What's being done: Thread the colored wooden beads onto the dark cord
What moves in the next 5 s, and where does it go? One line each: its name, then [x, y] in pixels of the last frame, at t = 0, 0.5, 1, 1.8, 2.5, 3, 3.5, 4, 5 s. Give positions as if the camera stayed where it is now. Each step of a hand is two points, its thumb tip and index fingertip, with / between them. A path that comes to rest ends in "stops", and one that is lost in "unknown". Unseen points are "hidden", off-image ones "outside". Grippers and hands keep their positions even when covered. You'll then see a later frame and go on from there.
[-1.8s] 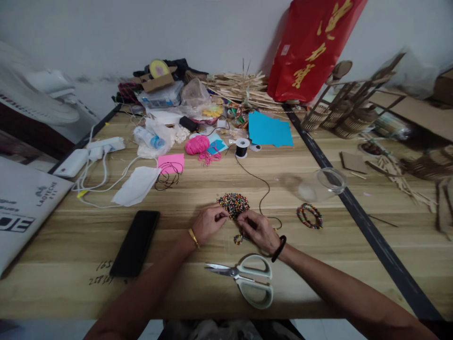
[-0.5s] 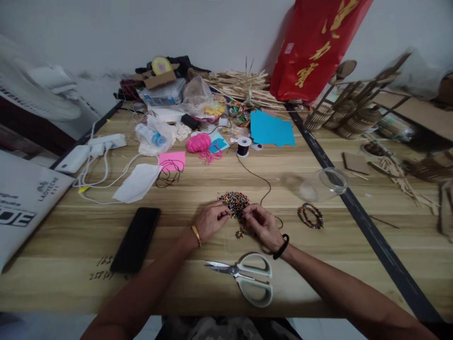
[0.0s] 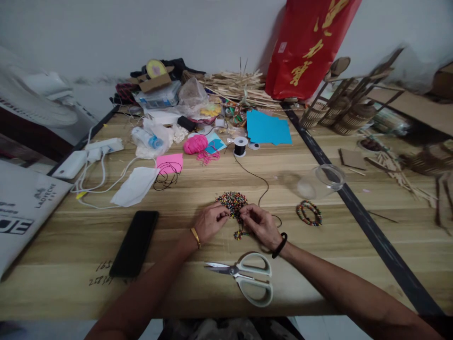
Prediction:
left hand: [227, 217]/[231, 217] [232, 219]/[235, 219] [233, 219]/[235, 222] [235, 221]/[235, 220] [235, 223]/[234, 219] stops
right hand: [242, 216]/[241, 214] [241, 215]/[241, 218] [240, 218]/[240, 219] [238, 221]/[238, 223] [239, 221]/[240, 226] [238, 222]/[240, 226] [238, 222]/[240, 226] [239, 221]/[240, 226] [235, 226]/[236, 224]

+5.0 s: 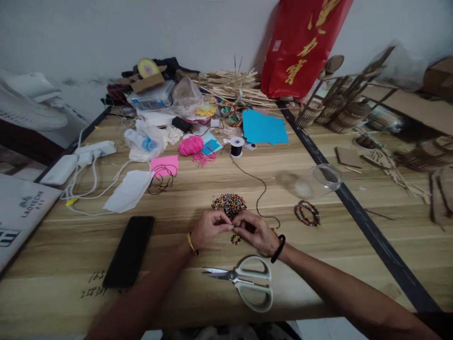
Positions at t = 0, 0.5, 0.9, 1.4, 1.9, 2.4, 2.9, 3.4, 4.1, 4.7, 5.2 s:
left hand: [235, 228]/[231, 227] [236, 228]/[232, 229] [227, 216]/[226, 217] [219, 212]/[221, 213] [215, 212]/[218, 213] [217, 213]/[220, 213] [219, 215]/[221, 217] [218, 210]/[221, 209] [225, 217]/[224, 216] [230, 225]/[229, 223] [230, 227]/[230, 224]
right hand: [233, 229]/[234, 228] [233, 230]/[235, 230] [238, 223]/[238, 226] [238, 221]/[237, 221] [238, 223]/[237, 224] [239, 221]/[238, 225] [238, 221]/[238, 225] [238, 221]/[238, 224] [237, 221]/[238, 224] [236, 227]/[238, 231] [236, 228]/[238, 231]

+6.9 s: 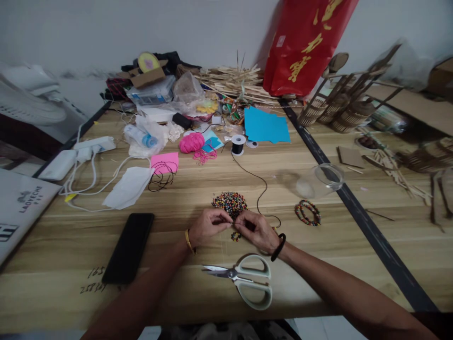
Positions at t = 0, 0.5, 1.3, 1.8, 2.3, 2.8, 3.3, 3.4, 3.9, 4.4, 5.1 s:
left hand: [232, 227]/[232, 225] [232, 225]/[231, 222] [232, 227]/[233, 224] [235, 230]/[232, 227] [233, 227]/[231, 227] [227, 217]/[226, 217] [224, 216]/[225, 218] [224, 217]/[226, 219] [225, 217]/[227, 219] [227, 217]/[227, 217] [231, 223]/[231, 221]
right hand: [236, 225]/[237, 229] [236, 226]/[237, 229] [235, 226]/[237, 229] [233, 228]/[236, 229] [234, 234]/[238, 233] [237, 222]/[236, 226] [238, 222]/[236, 223] [238, 221]/[236, 223] [238, 221]/[237, 222] [237, 221]/[237, 221] [235, 225]/[237, 228]

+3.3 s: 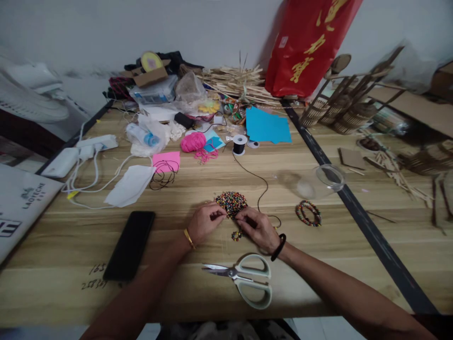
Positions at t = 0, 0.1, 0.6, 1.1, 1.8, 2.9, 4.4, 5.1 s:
left hand: [225, 216]/[226, 218] [224, 216]/[226, 218] [225, 216]/[228, 218] [227, 216]/[228, 216] [232, 223]/[232, 220] stops

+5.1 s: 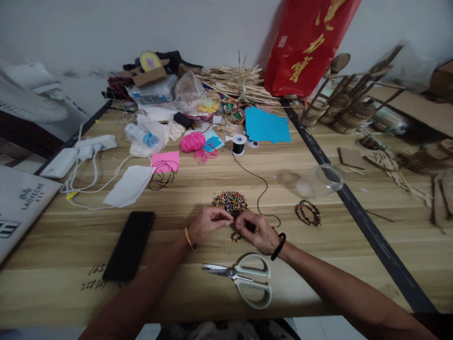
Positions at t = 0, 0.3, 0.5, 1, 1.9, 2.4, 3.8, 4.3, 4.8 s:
left hand: [232, 224]/[233, 221] [232, 225]/[233, 222] [233, 227]/[233, 223] [233, 226]/[234, 224] [232, 227]/[234, 226] [233, 228]/[232, 223] [235, 228]/[232, 228] [234, 221]/[235, 219] [241, 237]/[236, 236]

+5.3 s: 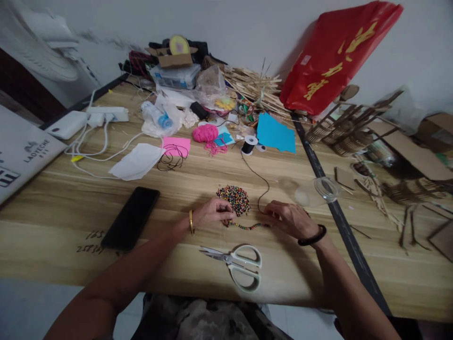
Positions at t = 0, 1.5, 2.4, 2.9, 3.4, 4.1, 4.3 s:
dark cord strung with colored beads: [244, 227] [243, 224] [235, 248] [233, 240] stops
left hand: [237, 218]/[233, 220] [222, 202]/[221, 203] [239, 229]/[237, 231] [246, 226]/[242, 226] [244, 228]/[244, 229] [244, 225]/[242, 225] [244, 225]/[243, 225]
right hand: [266, 216]/[268, 218] [267, 222]/[267, 228] [257, 236]/[256, 237] [245, 223]/[247, 226] [245, 223]/[246, 226] [254, 228]/[252, 218] [245, 278]/[242, 262]

